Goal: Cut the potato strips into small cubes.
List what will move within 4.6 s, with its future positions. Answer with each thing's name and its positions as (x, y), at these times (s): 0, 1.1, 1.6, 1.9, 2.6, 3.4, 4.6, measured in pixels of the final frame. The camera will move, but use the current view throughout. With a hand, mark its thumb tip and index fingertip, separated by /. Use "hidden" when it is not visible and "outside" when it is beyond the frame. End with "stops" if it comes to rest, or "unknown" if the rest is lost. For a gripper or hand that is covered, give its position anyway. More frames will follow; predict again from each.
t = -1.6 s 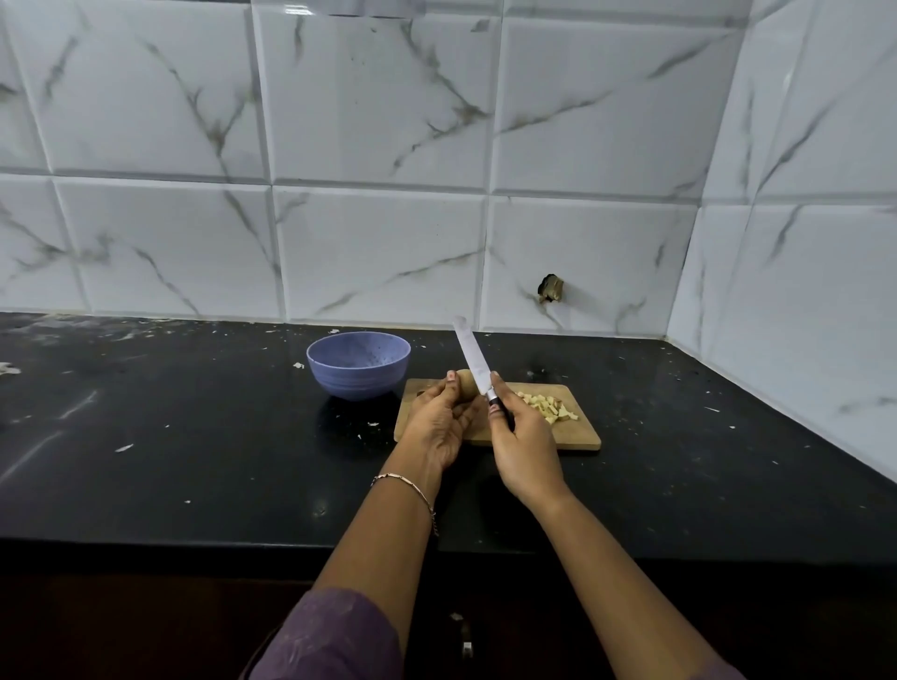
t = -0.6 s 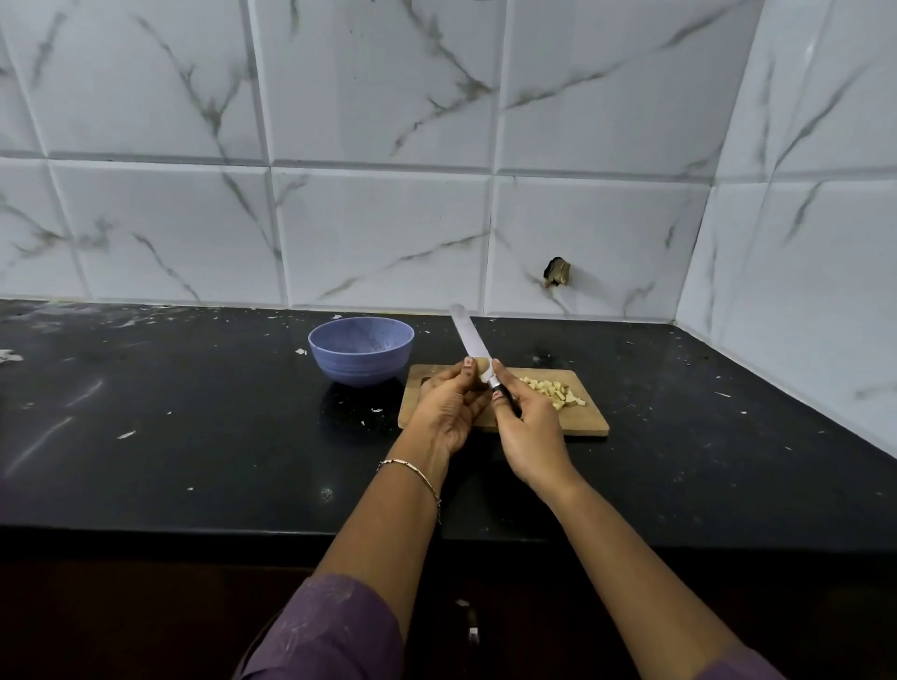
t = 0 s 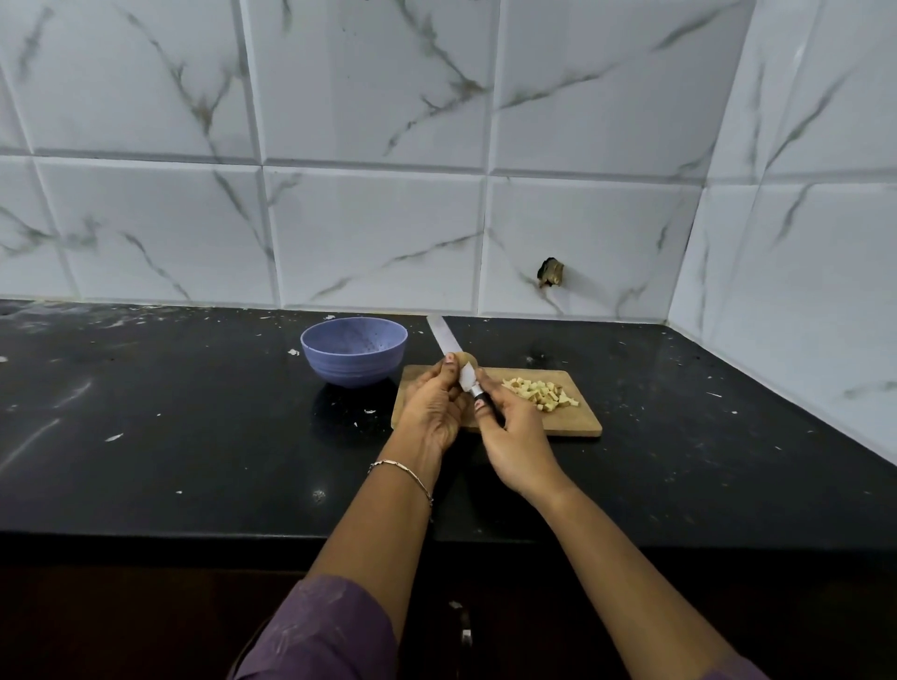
black-handled kitchen knife: (465, 370) (467, 365) (443, 378) (479, 365) (487, 370) (488, 370) (479, 365)
potato: (460, 369) (470, 374) (453, 364) (444, 367) (436, 375) (432, 372) (454, 362)
left hand: (456, 358)/(470, 360) (470, 365)/(476, 370) (462, 357)/(462, 359) (441, 363)/(442, 364) (455, 377)/(431, 365) (453, 377)/(432, 355) (450, 359)/(455, 359)
right hand: (476, 402)/(473, 369) (480, 395)/(491, 365) (458, 406)/(471, 365) (490, 390)/(493, 372) (496, 395)/(501, 382) (497, 396)/(501, 382) (490, 395)/(492, 357)

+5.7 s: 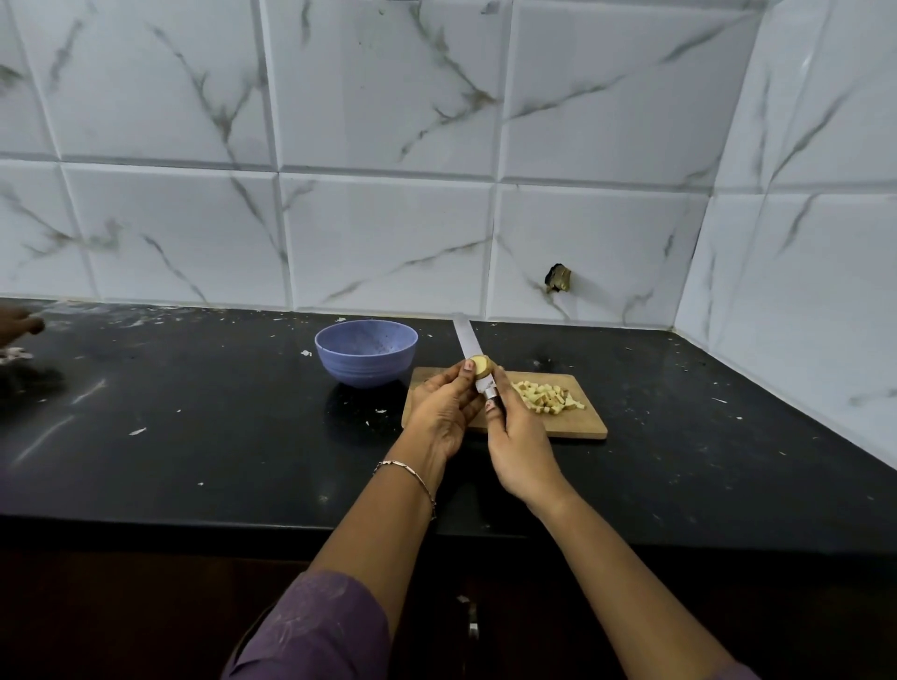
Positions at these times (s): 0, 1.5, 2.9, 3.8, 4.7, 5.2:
black-handled kitchen knife: (479, 367) (462, 373) (486, 367) (487, 365) (483, 369) (479, 366)
potato: (476, 369) (466, 365) (443, 366) (459, 364) (458, 370) (463, 372)
left hand: (477, 366)/(483, 367) (458, 361)/(463, 362) (434, 363)/(428, 361) (448, 359)/(451, 357) (452, 366)/(456, 366) (459, 368)/(466, 367)
right hand: (489, 400)/(498, 364) (479, 410)/(488, 381) (492, 395)/(511, 371) (495, 393)/(500, 360) (491, 400)/(493, 364) (487, 404)/(488, 362)

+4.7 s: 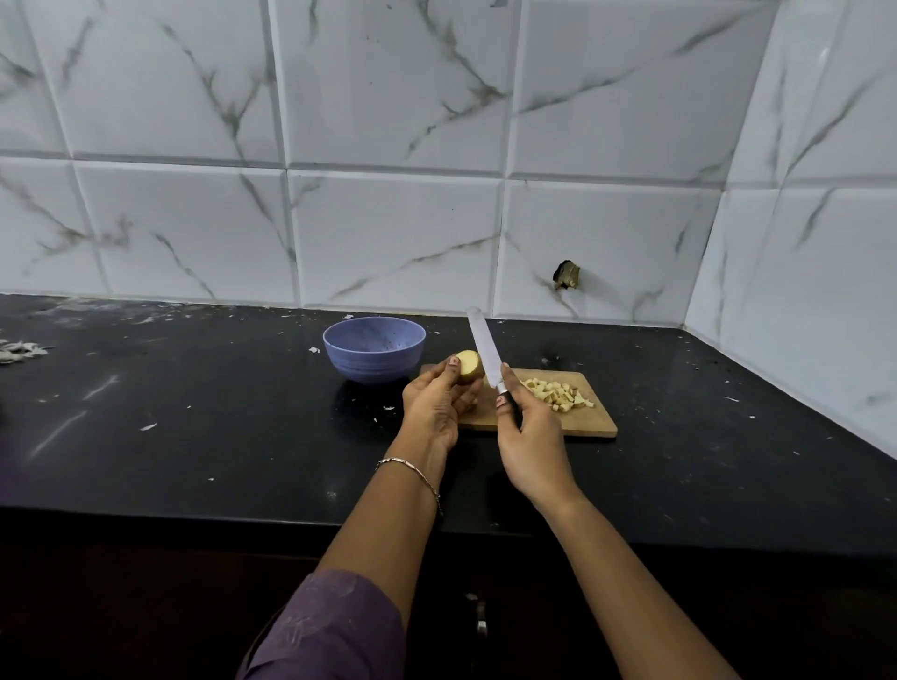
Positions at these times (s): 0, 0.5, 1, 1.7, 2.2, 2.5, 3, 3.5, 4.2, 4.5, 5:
black-handled kitchen knife: (492, 366) (487, 364) (483, 369) (460, 381) (476, 382) (489, 377) (498, 370) (496, 369) (487, 372) (486, 372) (479, 381)
left hand: (461, 363)/(464, 364) (468, 365)/(474, 364) (475, 365)/(484, 366) (468, 351)/(468, 357) (455, 356)/(459, 362) (452, 373)/(448, 364) (462, 366)/(460, 359) (467, 370)/(467, 367) stops
right hand: (500, 397)/(502, 361) (496, 402)/(497, 360) (492, 400)/(489, 369) (477, 419)/(467, 377) (486, 406)/(484, 375) (500, 402)/(499, 375) (502, 399)/(508, 371) (503, 399)/(508, 366) (498, 408)/(501, 371) (496, 405)/(496, 368) (491, 417)/(489, 378)

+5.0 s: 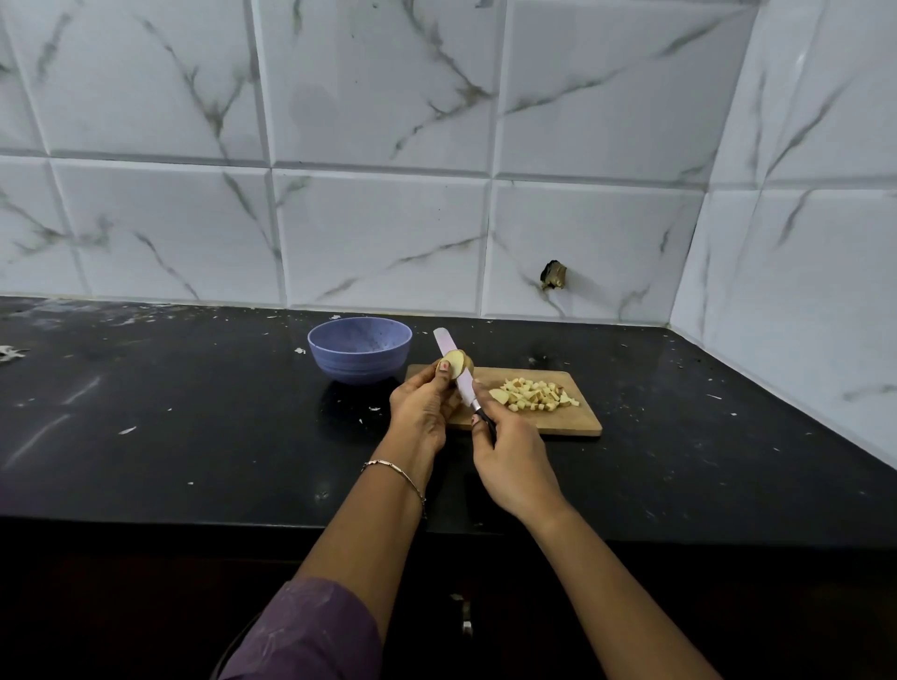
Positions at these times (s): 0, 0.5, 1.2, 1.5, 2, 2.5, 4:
black-handled kitchen knife: (464, 381) (461, 381) (445, 382) (457, 378) (458, 380) (479, 369) (476, 374)
left hand: (453, 368)/(455, 368) (443, 368)/(458, 370) (453, 360)/(457, 366) (441, 360)/(451, 369) (440, 377)/(430, 366) (433, 378)/(430, 362) (453, 374)/(451, 368)
right hand: (477, 417)/(474, 378) (473, 415)/(471, 378) (464, 414)/(455, 374) (469, 407)/(470, 377) (473, 414)/(464, 380) (483, 400)/(488, 371) (485, 408)/(487, 374)

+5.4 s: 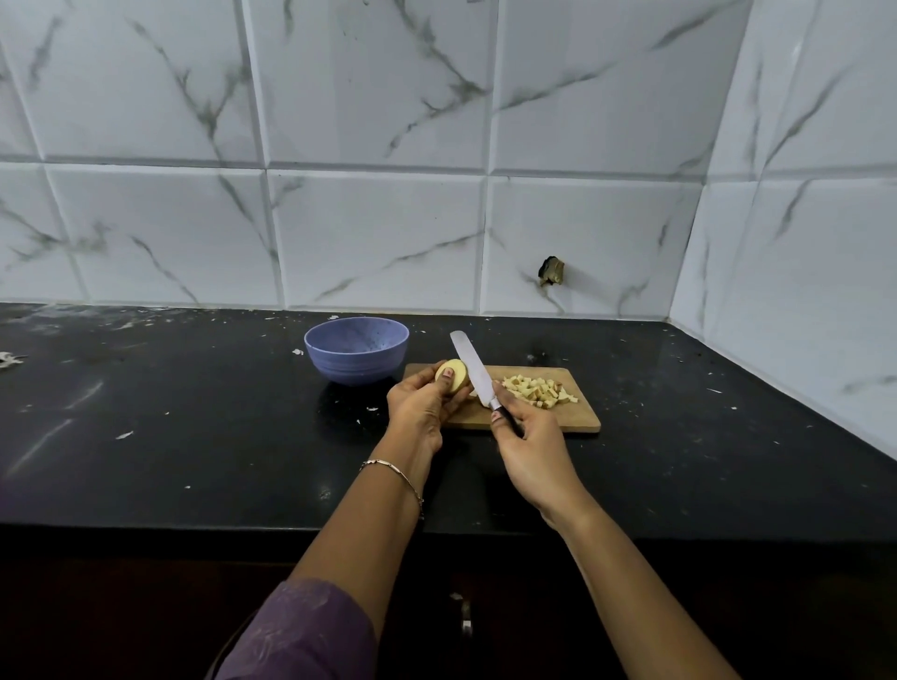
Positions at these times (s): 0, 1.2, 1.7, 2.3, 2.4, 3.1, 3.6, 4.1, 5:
black-handled kitchen knife: (482, 383) (459, 386) (465, 374) (451, 384) (453, 383) (473, 374) (473, 369) (473, 372) (472, 380)
right hand: (495, 412)/(497, 380) (477, 419)/(466, 373) (478, 404)/(473, 371) (465, 413)/(460, 378) (466, 408)/(462, 379) (482, 402)/(483, 373) (483, 399)/(485, 367) (484, 401)/(485, 369) (484, 412)/(484, 378)

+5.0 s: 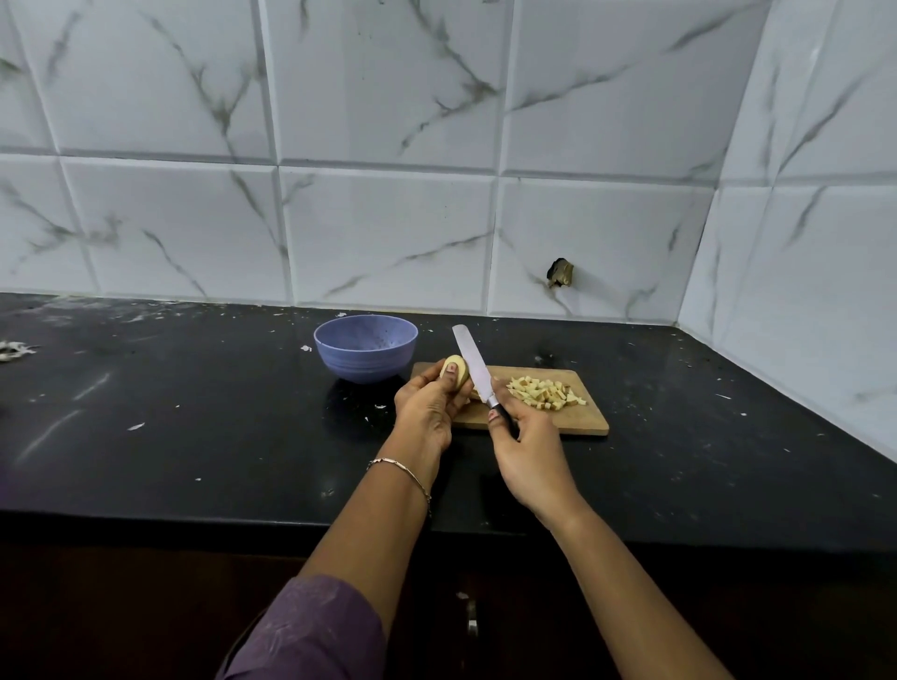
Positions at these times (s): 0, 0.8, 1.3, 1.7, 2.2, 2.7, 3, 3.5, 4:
black-handled kitchen knife: (482, 380) (486, 382) (478, 382) (472, 376) (465, 387) (454, 393) (473, 380) (512, 371) (540, 379)
potato: (454, 372) (466, 376) (464, 373) (469, 376) (465, 372) (454, 368) (451, 374) (458, 377) (483, 384)
left hand: (459, 371)/(457, 366) (472, 373)/(474, 370) (469, 369)/(468, 365) (475, 374)/(480, 373) (475, 369)/(478, 373) (462, 354)/(455, 360) (435, 364)/(452, 362) (459, 387)/(450, 363) (509, 380)/(496, 370)
right hand: (493, 412)/(493, 379) (495, 410)/(497, 377) (494, 417)/(489, 379) (487, 413)/(481, 371) (482, 419)/(475, 377) (475, 420)/(465, 384) (488, 406)/(485, 375) (524, 395)/(525, 369) (554, 399)/(554, 380)

